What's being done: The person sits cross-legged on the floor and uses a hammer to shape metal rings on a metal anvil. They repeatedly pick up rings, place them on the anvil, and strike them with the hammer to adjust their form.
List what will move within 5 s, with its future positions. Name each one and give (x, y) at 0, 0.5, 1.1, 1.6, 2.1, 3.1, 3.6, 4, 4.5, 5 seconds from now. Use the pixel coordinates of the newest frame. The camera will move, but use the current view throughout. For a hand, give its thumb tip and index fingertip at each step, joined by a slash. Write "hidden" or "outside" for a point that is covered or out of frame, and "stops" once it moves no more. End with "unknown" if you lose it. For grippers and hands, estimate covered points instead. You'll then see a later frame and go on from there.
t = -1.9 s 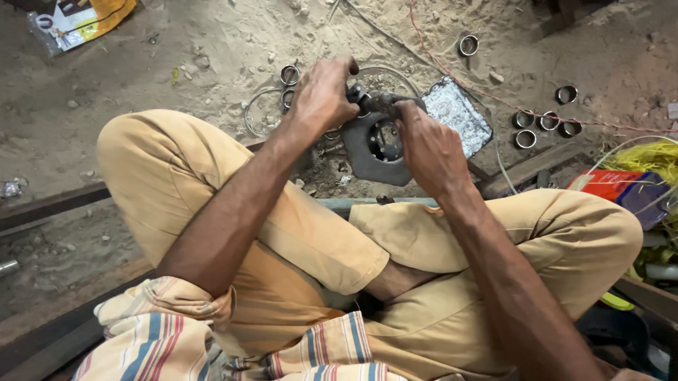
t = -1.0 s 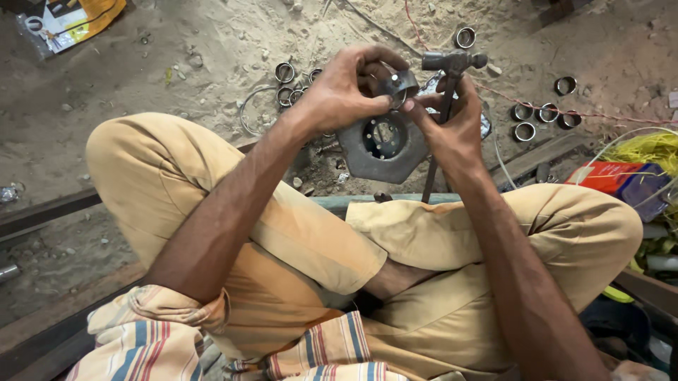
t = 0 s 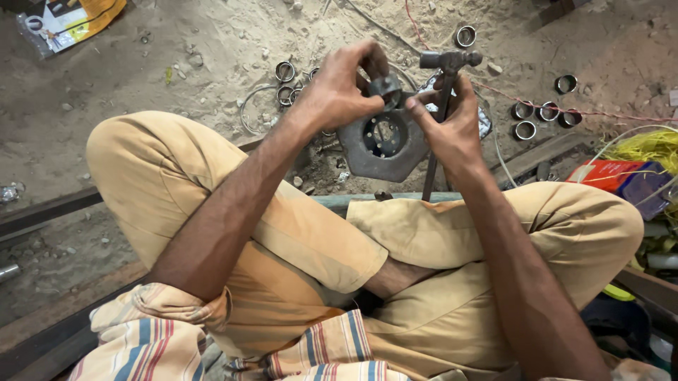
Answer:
ball-peen hammer: (450, 65) (409, 81) (387, 89) (381, 93) (375, 100) (374, 99) (373, 105) (373, 102) (371, 105) (369, 106)
metal ring with cross pin: (386, 91) (363, 73) (366, 89) (360, 88) (360, 87) (357, 86) (362, 92) stops
left hand: (382, 97)/(381, 71) (364, 83)/(366, 62) (351, 92)/(358, 68) (348, 91)/(357, 64) (349, 89)/(354, 64) (350, 96)/(359, 59) (352, 93)/(360, 74) (345, 87)/(356, 70) stops
right hand: (410, 103)/(434, 83) (411, 97)/(418, 99) (403, 108)/(403, 93) (399, 112)/(400, 97) (398, 120)/(395, 107) (399, 118)/(399, 104) (394, 123)/(394, 110) (396, 121)/(391, 100) (392, 124)/(389, 103) (389, 126)/(385, 107)

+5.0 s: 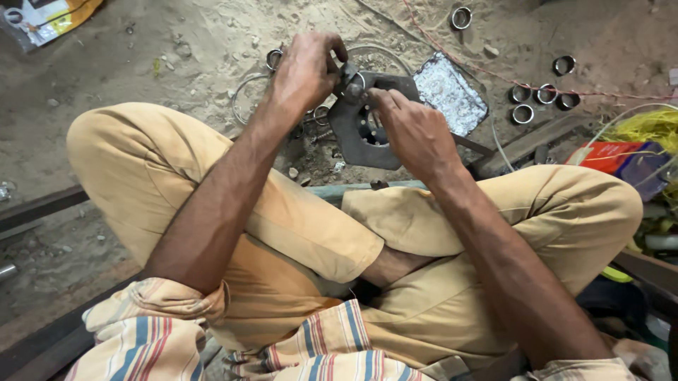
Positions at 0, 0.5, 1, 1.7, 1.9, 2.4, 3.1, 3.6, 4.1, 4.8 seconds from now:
ball-peen hammer: (357, 93) (364, 96) (375, 85) (375, 75) (374, 78) (389, 76) (426, 65) (437, 63) (406, 69) (381, 90)
metal ring with cross pin: (351, 79) (353, 80) (355, 86) (348, 84) (348, 80) (347, 61) (375, 77) (384, 76) (359, 63) (356, 83)
left hand: (334, 75)/(343, 57) (336, 78)/(346, 58) (335, 77)/(346, 62) (336, 74)/(341, 57) (344, 91)/(335, 62) (339, 63)/(334, 46) (359, 73)/(359, 63) (359, 65)/(362, 65) (358, 50)/(358, 46) (360, 73)/(359, 66)
right hand: (378, 113)/(373, 93) (383, 113)/(382, 97) (392, 106)/(393, 89) (392, 98)/(395, 81) (391, 97)/(390, 81) (402, 97)/(407, 81) (406, 87)/(412, 77) (421, 79)/(419, 83) (409, 85)/(412, 77) (390, 104)/(398, 86)

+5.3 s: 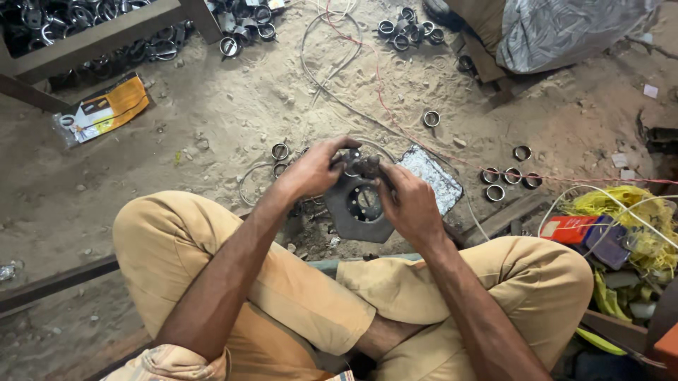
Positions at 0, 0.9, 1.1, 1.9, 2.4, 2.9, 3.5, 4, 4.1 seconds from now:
ball-peen hammer: (367, 167) (380, 154) (373, 157) (368, 154) (369, 152) (374, 150) (365, 166) (357, 171) (355, 173)
left hand: (344, 164)/(358, 145) (338, 170)/(347, 144) (343, 169)/(348, 145) (343, 162)/(349, 139) (337, 153)/(342, 147) (343, 149)/(345, 152) (343, 154)/(347, 154) (339, 152)/(342, 157) (342, 153)/(343, 161)
right hand: (379, 182)/(382, 164) (389, 172)/(392, 157) (384, 174)/(384, 158) (381, 173)/(381, 151) (380, 170)/(380, 155) (384, 169)/(387, 154) (378, 181)/(376, 160) (371, 190)/(370, 166) (370, 193)/(367, 169)

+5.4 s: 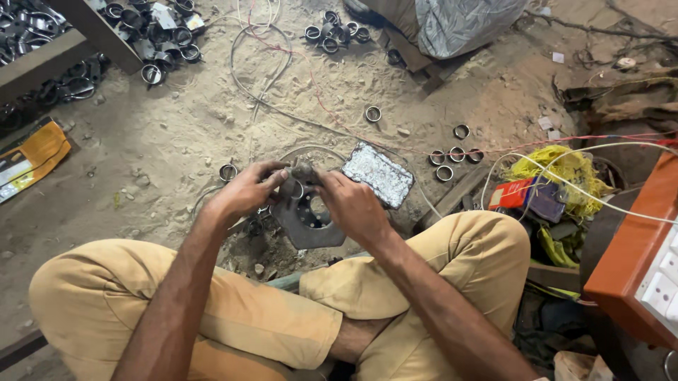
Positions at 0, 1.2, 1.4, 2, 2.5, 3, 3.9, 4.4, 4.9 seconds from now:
ball-peen hammer: (303, 174) (319, 155) (316, 156) (311, 160) (312, 161) (323, 158) (308, 169) stops
metal ring with cross pin: (290, 186) (317, 200) (312, 201) (278, 177) (283, 174) (293, 180) (290, 183) (290, 177) (287, 187)
left hand: (286, 176)/(290, 171) (303, 196)/(304, 191) (304, 203)/(304, 199) (291, 175)/(278, 168) (279, 167)/(281, 173) (286, 181)/(284, 183) (288, 173)/(282, 177) (287, 166)/(280, 173) (283, 195)/(282, 187)
right hand: (317, 190)/(316, 172) (328, 168)/(329, 155) (325, 170)/(326, 157) (324, 174)/(325, 161) (327, 175)/(326, 163) (330, 175)/(331, 164) (324, 182)/(322, 167) (317, 186)/(318, 173) (319, 186)/(318, 171)

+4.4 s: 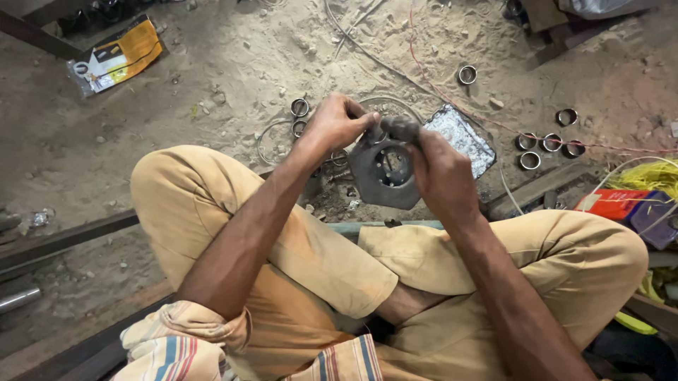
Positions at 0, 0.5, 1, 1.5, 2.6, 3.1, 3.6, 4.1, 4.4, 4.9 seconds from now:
ball-peen hammer: (400, 128) (400, 131) (423, 116) (404, 122) (389, 129) (394, 130) (413, 120) (408, 119) (411, 117) (398, 124)
left hand: (376, 119)/(365, 125) (365, 149)/(364, 141) (368, 122)/(363, 120) (370, 120)/(365, 118) (364, 121)/(364, 124) (369, 118)/(366, 129) (371, 133)/(370, 130) (372, 125)/(372, 125) (375, 120)/(373, 126) (375, 117)/(368, 128)
right hand: (410, 148)/(415, 134) (411, 149)/(414, 132) (427, 136)/(432, 126) (415, 142)/(418, 121) (406, 151)/(409, 131) (407, 153)/(411, 127) (425, 140)/(429, 126) (418, 142)/(420, 127) (419, 138)/(423, 127) (408, 145)/(410, 126)

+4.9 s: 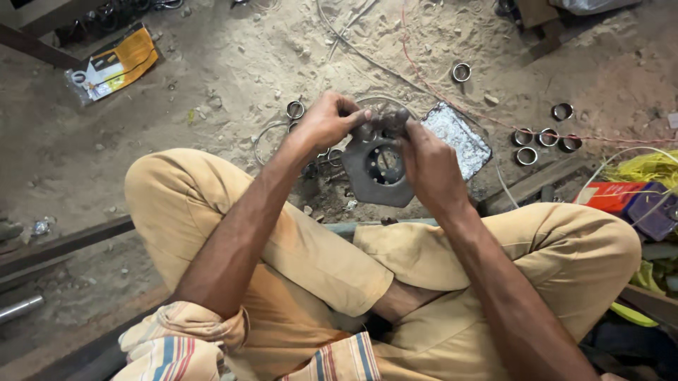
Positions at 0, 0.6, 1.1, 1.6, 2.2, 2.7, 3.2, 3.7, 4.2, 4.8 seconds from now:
ball-peen hammer: (393, 121) (384, 132) (378, 139) (409, 131) (387, 169) stops
metal ring with cross pin: (366, 129) (368, 129) (371, 124) (360, 94) (377, 85) (400, 102) (407, 111) (404, 113) (397, 111) (394, 121)
left hand: (371, 114)/(365, 126) (377, 112)/(371, 125) (373, 110)/(365, 122) (342, 75)/(354, 82) (396, 101)/(369, 51) (407, 132)/(397, 69) (411, 140)/(405, 69) (411, 136)/(405, 90) (402, 117)/(398, 105) (399, 117)/(398, 114)
right hand: (404, 141)/(405, 122) (400, 149)/(402, 132) (396, 155)/(395, 139) (413, 145)/(416, 123) (404, 178)/(414, 149) (460, 100)/(450, 89) (426, 114)/(419, 105) (431, 118)/(429, 102) (400, 144)/(402, 137) (401, 145)/(403, 137)

